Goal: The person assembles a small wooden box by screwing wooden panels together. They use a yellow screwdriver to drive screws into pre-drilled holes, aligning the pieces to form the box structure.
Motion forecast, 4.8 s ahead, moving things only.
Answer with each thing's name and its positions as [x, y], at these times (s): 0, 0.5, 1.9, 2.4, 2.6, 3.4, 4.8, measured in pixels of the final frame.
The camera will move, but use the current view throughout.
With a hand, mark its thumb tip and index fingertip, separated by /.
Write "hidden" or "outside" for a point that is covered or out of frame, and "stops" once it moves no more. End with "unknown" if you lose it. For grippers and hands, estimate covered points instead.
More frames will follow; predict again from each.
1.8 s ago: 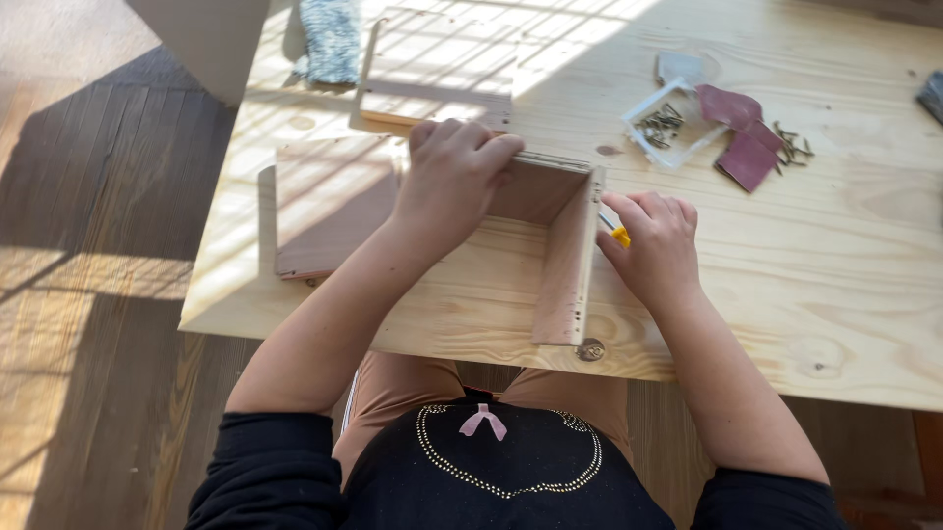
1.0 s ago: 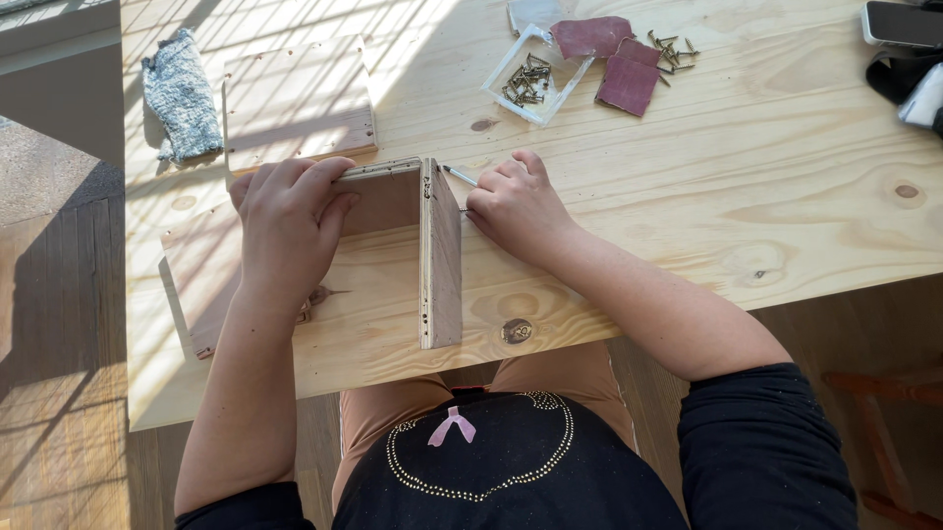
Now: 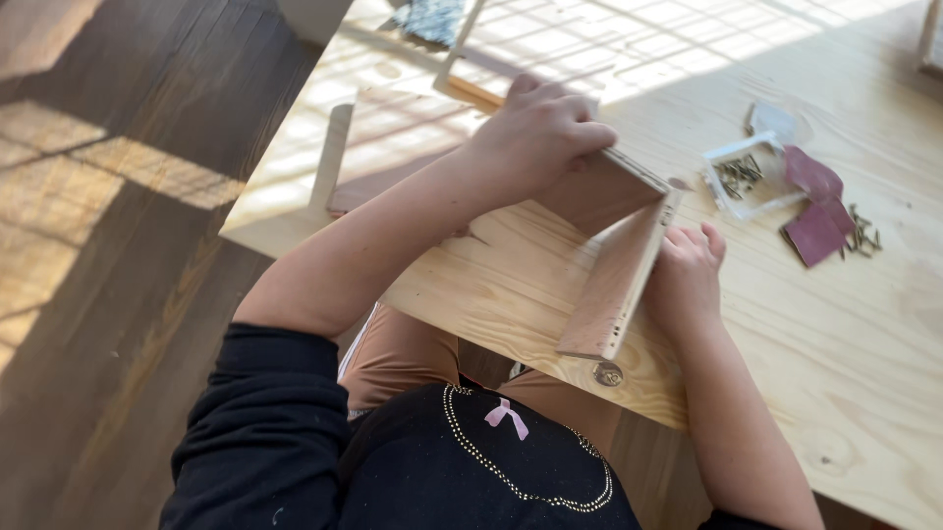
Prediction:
yellow-handled screwdriver: hidden hidden [716, 316] [714, 310] [710, 307] [712, 269] [720, 283]
L-shaped wooden panel assembly: [616, 228] [622, 220] [637, 228] [660, 248] stops
left hand: [576, 159]/[589, 147] [579, 129]/[588, 141] [613, 186]/[622, 147] [705, 237]/[726, 185] [707, 231]/[749, 174] [701, 232]/[718, 197] [700, 238]/[722, 199]
right hand: [653, 268]/[649, 264] [667, 257]/[668, 263] [657, 250]/[653, 257] [640, 235]/[646, 235] [639, 233]/[644, 244] [700, 284]/[709, 278] [717, 291]/[728, 272]

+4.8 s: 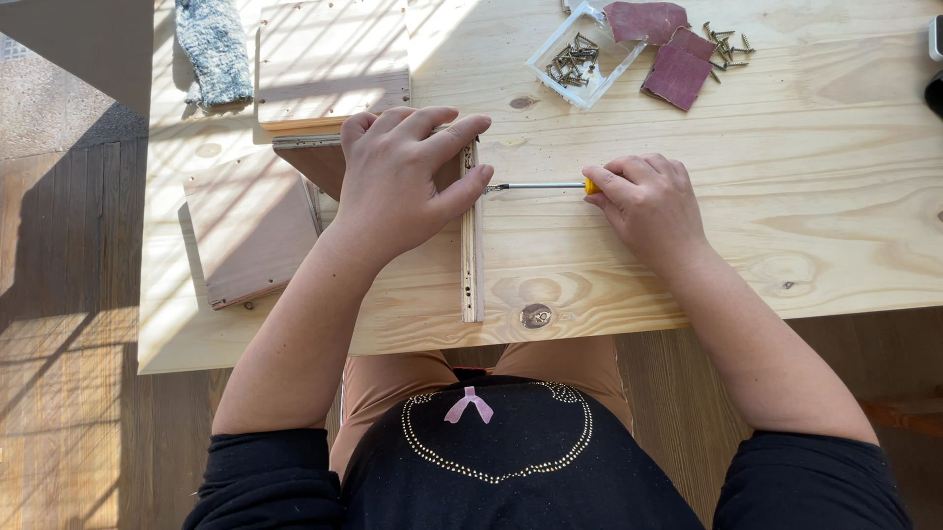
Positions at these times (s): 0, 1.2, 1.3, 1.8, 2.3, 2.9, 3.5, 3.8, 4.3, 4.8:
yellow-handled screwdriver: [589, 185] [587, 184] [586, 183] [590, 182] [589, 182] [590, 172] [582, 161] stops
right hand: [592, 194]/[590, 171] [591, 191]/[587, 169] [591, 191]/[587, 169] [590, 205]/[594, 156] [597, 203]/[598, 157] [630, 168]/[634, 145] [635, 143]/[628, 126] [650, 136]/[632, 130] [637, 145]/[628, 138] [642, 145]/[630, 142]

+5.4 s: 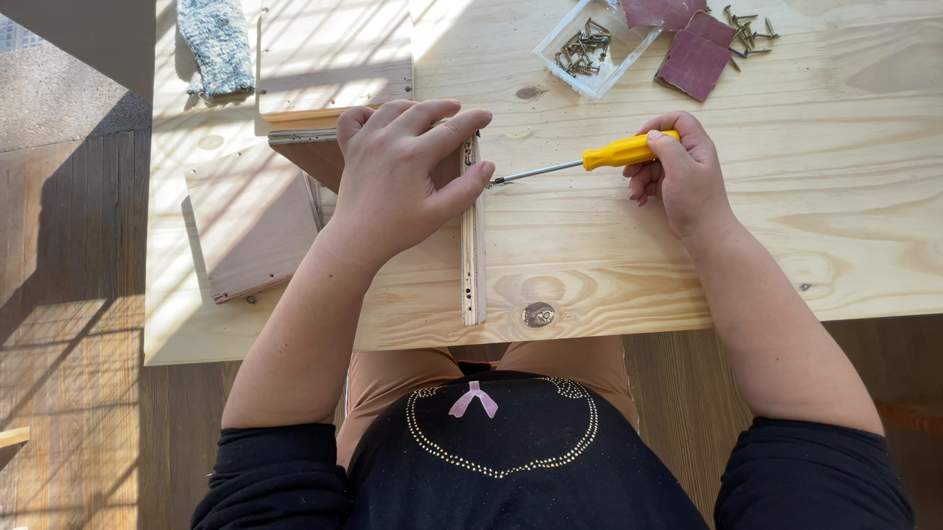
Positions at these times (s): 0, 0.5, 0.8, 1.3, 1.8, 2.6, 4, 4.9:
yellow-handled screwdriver: [595, 158] [594, 160] [593, 158] [593, 164] [594, 158] [593, 155] [687, 83] outside
L-shaped wooden panel assembly: [463, 199] [463, 198] [462, 199] [463, 196] [463, 198] [463, 198] [443, 186] [448, 190]
small metal screw: [492, 183] [493, 182] [493, 183] [492, 182] [494, 182] [492, 181] [510, 94] [65, 94]
left hand: [484, 172]/[489, 120] [483, 171]/[489, 119] [485, 165]/[486, 127] [485, 164]/[486, 125] [486, 165]/[487, 126] [485, 165]/[486, 128] [369, 88]/[406, 82] [363, 131]/[351, 106]
right hand: [655, 132]/[643, 130] [654, 122]/[643, 138] [656, 119]/[644, 111] [649, 127]/[637, 139] [662, 121]/[648, 134] [639, 146]/[641, 128] [704, 104]/[714, 87] outside

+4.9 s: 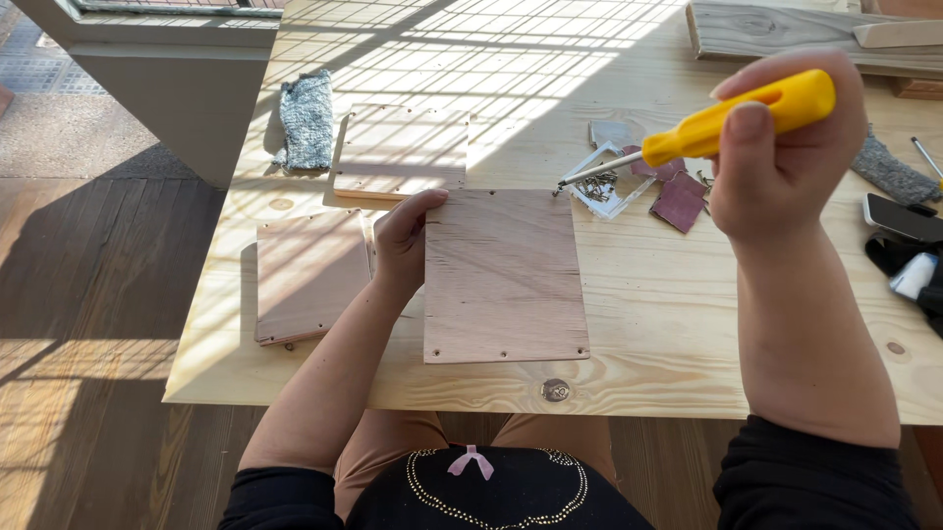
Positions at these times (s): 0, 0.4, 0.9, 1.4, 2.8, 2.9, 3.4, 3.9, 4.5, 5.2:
yellow-handled screwdriver: [685, 138] [676, 116] [666, 111] [672, 99] [614, 75] [622, 89] [601, 70] [614, 87] [572, 95] [593, 121]
L-shaped wooden panel assembly: [501, 272] [506, 271] [508, 269] [508, 268] [510, 261] [510, 260] [510, 260] [513, 257] [499, 259] [423, 239]
small metal screw: [557, 191] [538, 185] [535, 180] [523, 185] [501, 174] [499, 173] [498, 177] [510, 175] [538, 187] [577, 227]
left hand: [441, 217]/[439, 198] [440, 213]/[442, 196] [439, 210]/[443, 193] [438, 209]/[444, 194] [436, 208]/[441, 192] [437, 208]/[440, 191] [437, 209]/[438, 192] [436, 209]/[439, 190] [439, 205]/[445, 188] [506, 228]/[509, 200]
right hand: [763, 101]/[748, 93] [717, 62]/[710, 73] [688, 48]/[697, 64] [712, 29]/[716, 45] [670, 14]/[598, 13] [614, 41]/[617, 42] [690, 23]/[609, 38] [581, 72]/[605, 43] [600, 61]/[547, 63] [620, 66]/[573, 81]

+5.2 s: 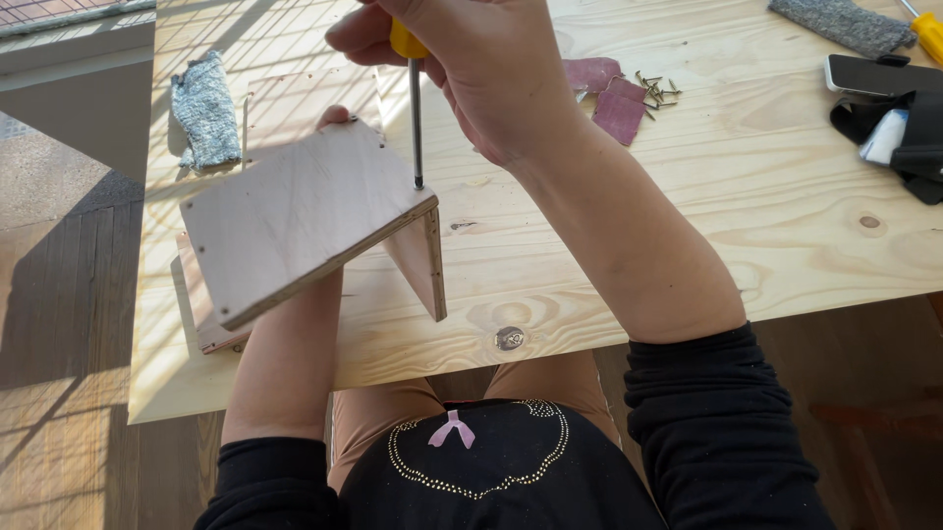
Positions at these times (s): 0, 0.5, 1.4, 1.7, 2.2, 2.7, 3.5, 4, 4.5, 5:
yellow-handled screwdriver: [411, 52] [432, 77] [592, 44] [576, 190] [554, 217] [542, 231] stops
L-shaped wooden panel assembly: [339, 221] [358, 215] [419, 230] [391, 211] [430, 181] [425, 182] stops
plywood panel with drilled holes: [211, 321] [211, 321] [211, 321] [211, 321] [211, 321] [211, 321] [211, 321] [211, 321] [212, 300] [212, 291]
small metal screw: [418, 187] [446, 195] [451, 147] hidden hidden hidden hidden hidden hidden hidden
left hand: [419, 191]/[416, 159] [411, 195]/[408, 155] [320, 163]/[317, 138] [354, 157]/[383, 147] [415, 131]/[445, 130] [418, 143]/[439, 85] [211, 385]/[204, 367] [306, 321]/[221, 284] [191, 297]/[164, 271] [173, 314]/[96, 297]
right hand: outside/[353, 6] outside/[390, 35] outside [570, 211]/[573, 174] [560, 242]/[544, 225] [563, 279]/[559, 241] [470, 338]/[448, 302] [454, 425]/[425, 374] [303, 345]/[301, 285] [299, 442]/[310, 314]

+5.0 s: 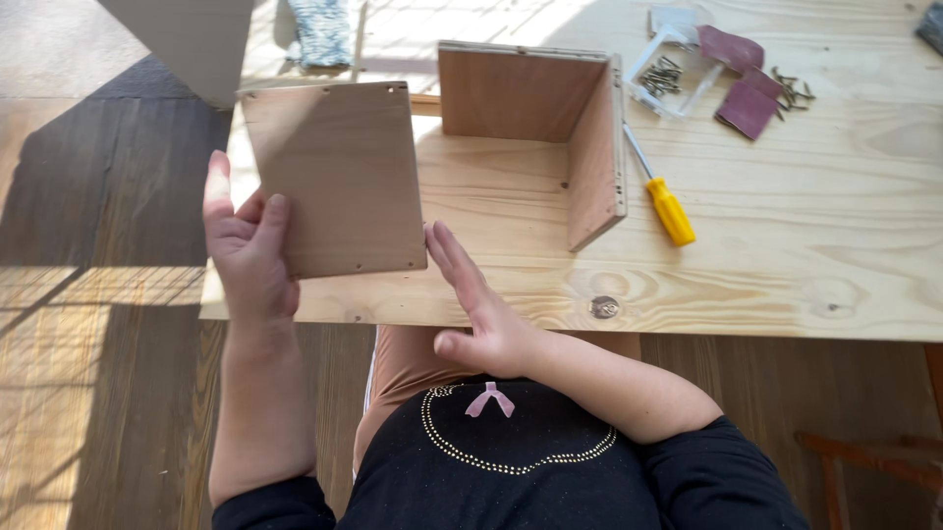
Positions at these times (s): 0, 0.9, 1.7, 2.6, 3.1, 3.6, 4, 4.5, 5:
plywood panel with drilled holes: [336, 180] [501, 220] [516, 214] [479, 211] [501, 216] [558, 250] [542, 263] [292, 209] [244, 209]
plywood panel with drilled holes: hidden [348, 178] [348, 178] [348, 178] [348, 178] [348, 178] [331, 187] [175, 283] [354, 333]
left hand: [286, 196]/[215, 160] [472, 214]/[495, 179] [458, 220]/[481, 192] [442, 229]/[437, 202] [474, 259]/[480, 238] [383, 216]/[304, 174] [397, 228]/[320, 143] [72, 351]/[70, 238] [214, 390]/[378, 258]
right hand: [433, 343]/[446, 222] [651, 287]/[649, 251] [631, 291]/[641, 229] [637, 289]/[653, 253] [528, 309]/[539, 273] [607, 306]/[607, 299] [607, 298]/[605, 282] [332, 234]/[306, 222] [454, 363]/[445, 226]

